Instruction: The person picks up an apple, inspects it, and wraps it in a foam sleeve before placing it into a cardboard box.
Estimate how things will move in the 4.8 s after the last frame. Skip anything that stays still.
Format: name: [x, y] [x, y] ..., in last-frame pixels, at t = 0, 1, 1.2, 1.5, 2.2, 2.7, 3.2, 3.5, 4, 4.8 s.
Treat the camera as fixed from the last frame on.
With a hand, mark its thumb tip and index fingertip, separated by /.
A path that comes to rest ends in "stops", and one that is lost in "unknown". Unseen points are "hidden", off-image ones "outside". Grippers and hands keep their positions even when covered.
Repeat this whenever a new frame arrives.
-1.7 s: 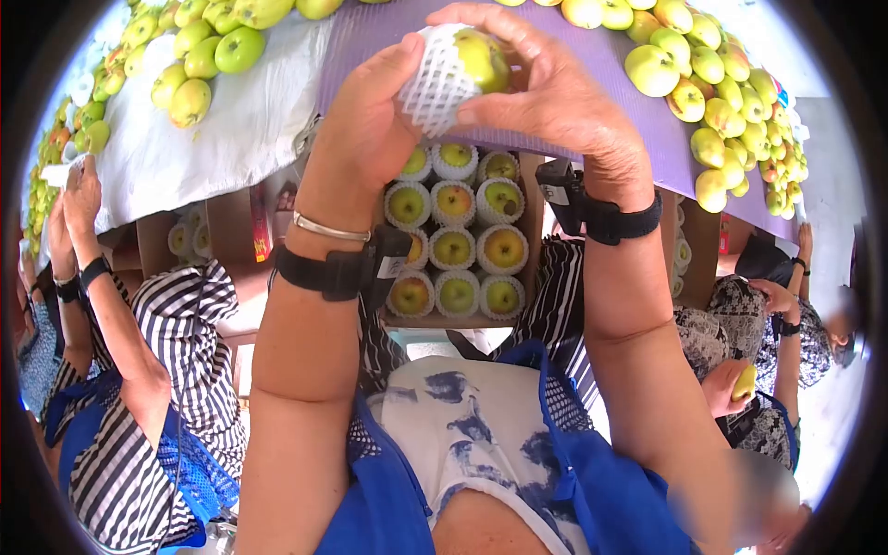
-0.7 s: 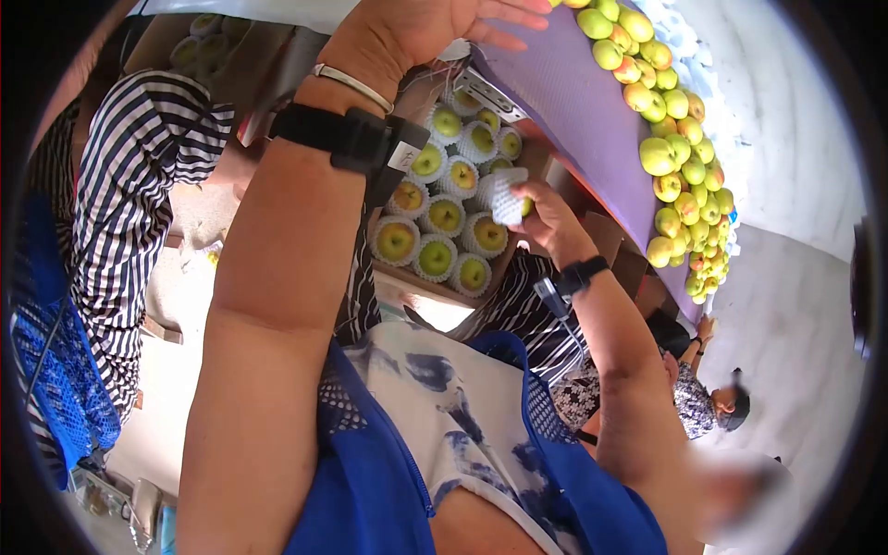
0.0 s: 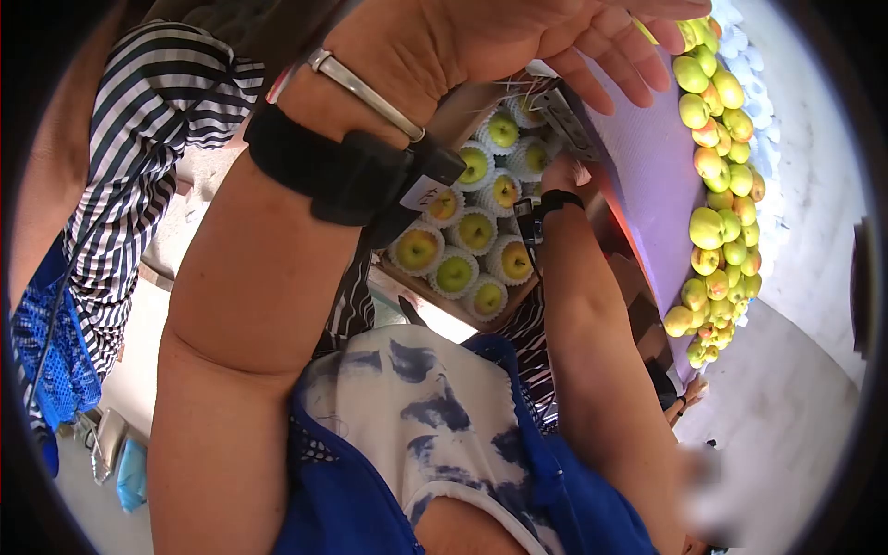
right hand: [552, 155]/[572, 140] [538, 126]/[555, 117] [550, 136]/[564, 130] [552, 141]/[566, 134] [526, 165]/[540, 152] unknown

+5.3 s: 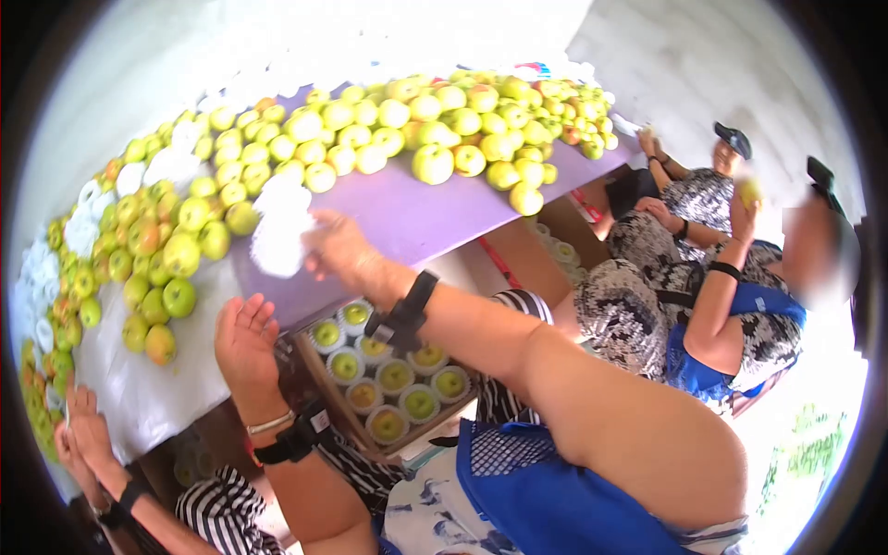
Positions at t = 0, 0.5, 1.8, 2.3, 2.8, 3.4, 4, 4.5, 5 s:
white foam net sleeve: [277, 247] [306, 267] [326, 247] [322, 243] [303, 236] [284, 256] [281, 278] [313, 304] [332, 289]
left hand: [228, 306]/[240, 298] [285, 275]/[293, 263] [309, 255]/[307, 246] [283, 251]/[296, 229] [304, 244]/[280, 219] [286, 252]/[267, 246] [268, 254]/[272, 242] [256, 275]/[298, 297] [247, 288]/[301, 320]
right hand: [304, 240]/[309, 215] [319, 252]/[307, 246] [339, 219]/[329, 215] [338, 227]/[326, 224] [330, 216]/[325, 211] [298, 297]/[295, 221] [313, 300]/[299, 299] [299, 307]/[309, 296] [313, 304]/[322, 290]

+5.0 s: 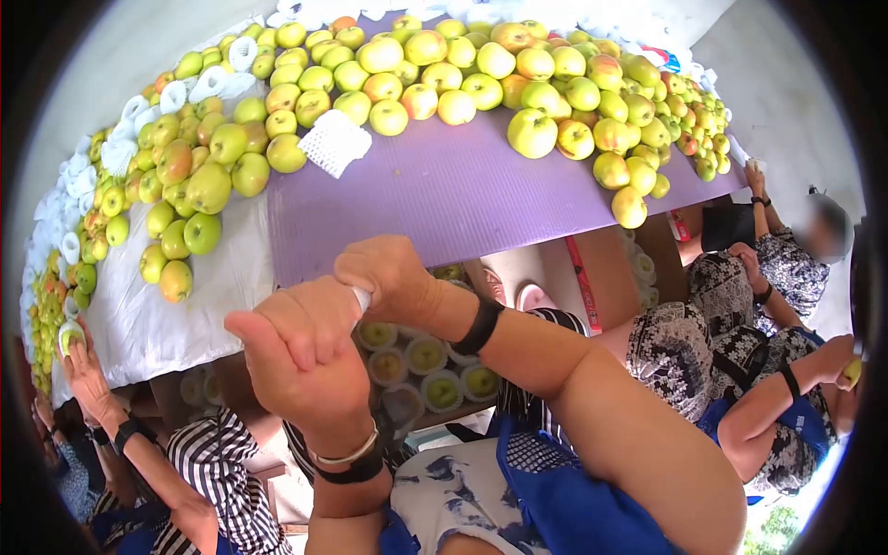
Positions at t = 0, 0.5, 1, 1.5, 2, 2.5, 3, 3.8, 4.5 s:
white foam net sleeve: [359, 298] [310, 326] [403, 176] [357, 210] [366, 230] [358, 226] [345, 235] [291, 214] [276, 216]
yellow apple with red blush: [455, 107] [455, 107] [455, 107] [455, 107] [455, 107] [455, 107] [455, 107] [454, 104] [453, 129]
left hand: [223, 322]/[300, 361] [168, 307]/[227, 352] [220, 244]/[269, 223] [296, 226]/[319, 213] [328, 257]/[330, 213] [329, 247]/[328, 213] [308, 226]/[315, 218] [248, 227]/[262, 219] [241, 229]/[252, 227]
right hand: [341, 292]/[353, 281] [322, 331]/[331, 318] [392, 207]/[414, 205] [377, 235]/[383, 226] [386, 231]/[394, 227] [378, 242]/[379, 234] [368, 255]/[371, 242] [451, 100]/[459, 83] [445, 133]/[450, 109]

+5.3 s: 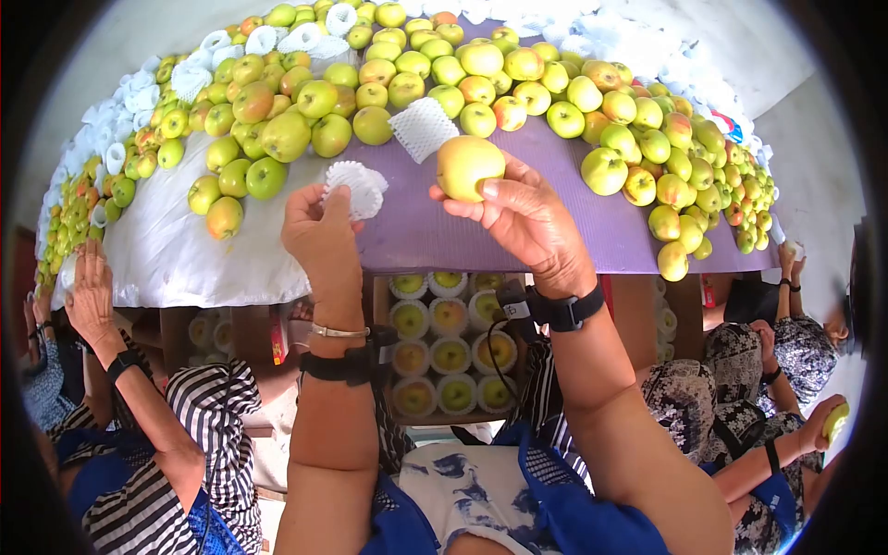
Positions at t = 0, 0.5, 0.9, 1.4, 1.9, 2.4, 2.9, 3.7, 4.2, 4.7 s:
white foam net sleeve: [354, 189] [386, 182] [417, 196] [422, 182] [432, 170] [426, 176] [425, 178] [413, 176] [449, 190] [459, 190]
yellow apple with red blush: [470, 168] [419, 217] [448, 181] [449, 190] [449, 185] [427, 188] [425, 194] [408, 190] [433, 207] [441, 206]
left hand: [339, 183]/[331, 187] [384, 189]/[376, 190] [404, 194]/[405, 188] [418, 201]/[416, 193] [435, 210]/[427, 200] [413, 196]/[400, 165] [414, 199]/[396, 176] [421, 198]/[397, 161] [443, 209]/[426, 175] [439, 203]/[431, 176]
right hand: [487, 184]/[459, 151] [436, 230]/[407, 193] [457, 193]/[439, 164] [437, 218]/[453, 163] [439, 211]/[462, 157] [451, 203]/[450, 164] [450, 205]/[446, 176] [439, 207]/[433, 192] [486, 164]/[494, 151] [480, 181]/[480, 173]

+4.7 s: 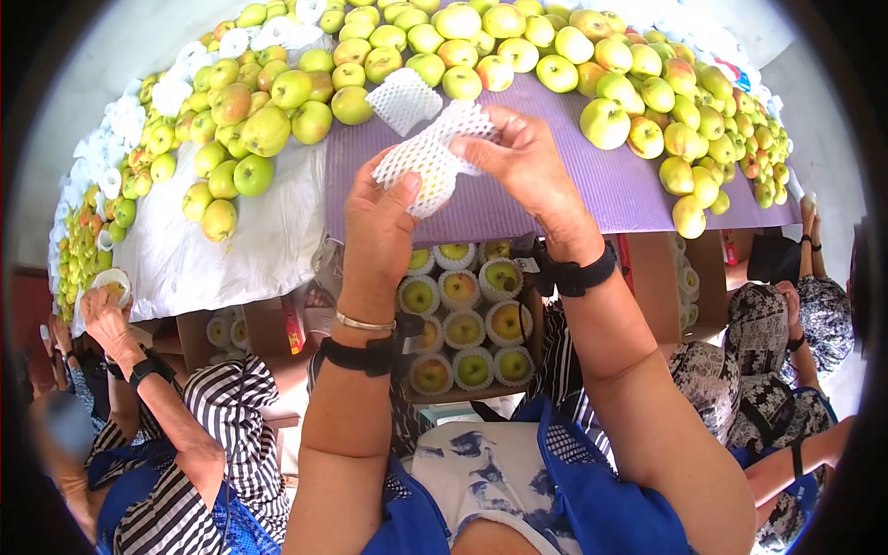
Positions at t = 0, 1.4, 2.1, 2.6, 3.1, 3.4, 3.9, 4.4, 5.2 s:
white foam net sleeve: [433, 158] [371, 149] [416, 169] [447, 185] [403, 162] [387, 165] [394, 167] [415, 157] [419, 154]
yellow apple with red blush: [418, 178] [376, 144] [423, 163] [448, 172] [395, 144] [383, 143] [393, 143] [415, 155] [418, 152]
left hand: [413, 174]/[404, 147] [331, 177]/[370, 134] [386, 181]/[400, 135] [404, 197]/[412, 140] [343, 162]/[385, 128] [336, 166]/[373, 130] [353, 167]/[384, 128] [365, 165]/[401, 150] [384, 165]/[401, 138]
right hand: [452, 145]/[453, 137] [387, 207]/[375, 183] [447, 149]/[443, 116] [466, 117]/[453, 132] [439, 148]/[445, 117] [446, 149]/[457, 108] [425, 170]/[434, 127] [415, 185]/[413, 120] [411, 177]/[427, 118]

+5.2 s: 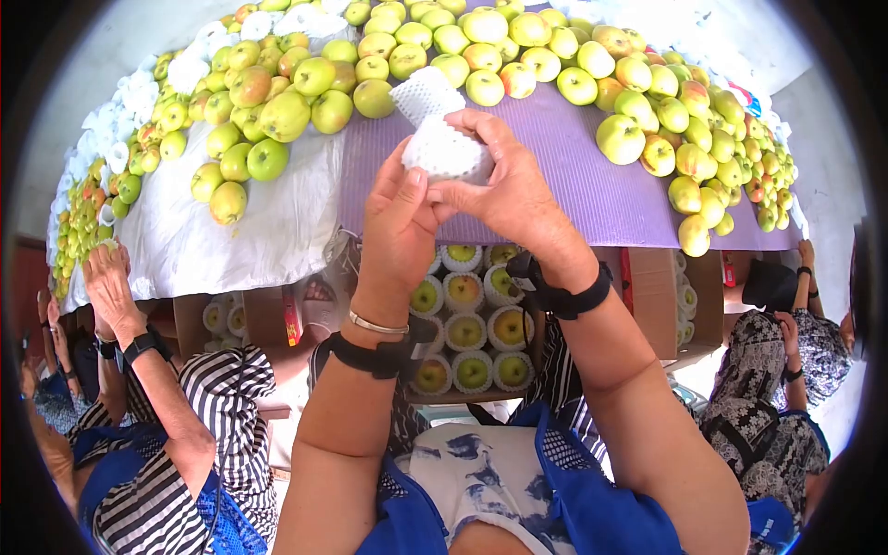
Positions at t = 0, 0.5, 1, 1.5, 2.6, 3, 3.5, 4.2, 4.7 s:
white foam net sleeve: [447, 154] [423, 169] [427, 148] [423, 151] [422, 161] [428, 163] [430, 173] [418, 186] [424, 179]
yellow apple with red blush: [447, 151] [426, 149] [430, 144] [430, 139] [442, 142] [453, 148] [454, 166] [434, 178] [433, 168]
left hand: [414, 161]/[430, 136] [374, 159]/[421, 129] [414, 169]/[411, 132] [402, 169]/[409, 129] [421, 180]/[401, 132] [396, 175]/[416, 123] [399, 159]/[434, 134] [435, 188]/[425, 155] [378, 160]/[430, 139]
right hand: [437, 176]/[457, 119] [452, 179]/[454, 141] [450, 175]/[453, 125] [447, 164]/[445, 133] [464, 157]/[467, 121] [465, 174]/[470, 123] [453, 190]/[463, 144] [437, 201]/[441, 156] [438, 187]/[454, 144]

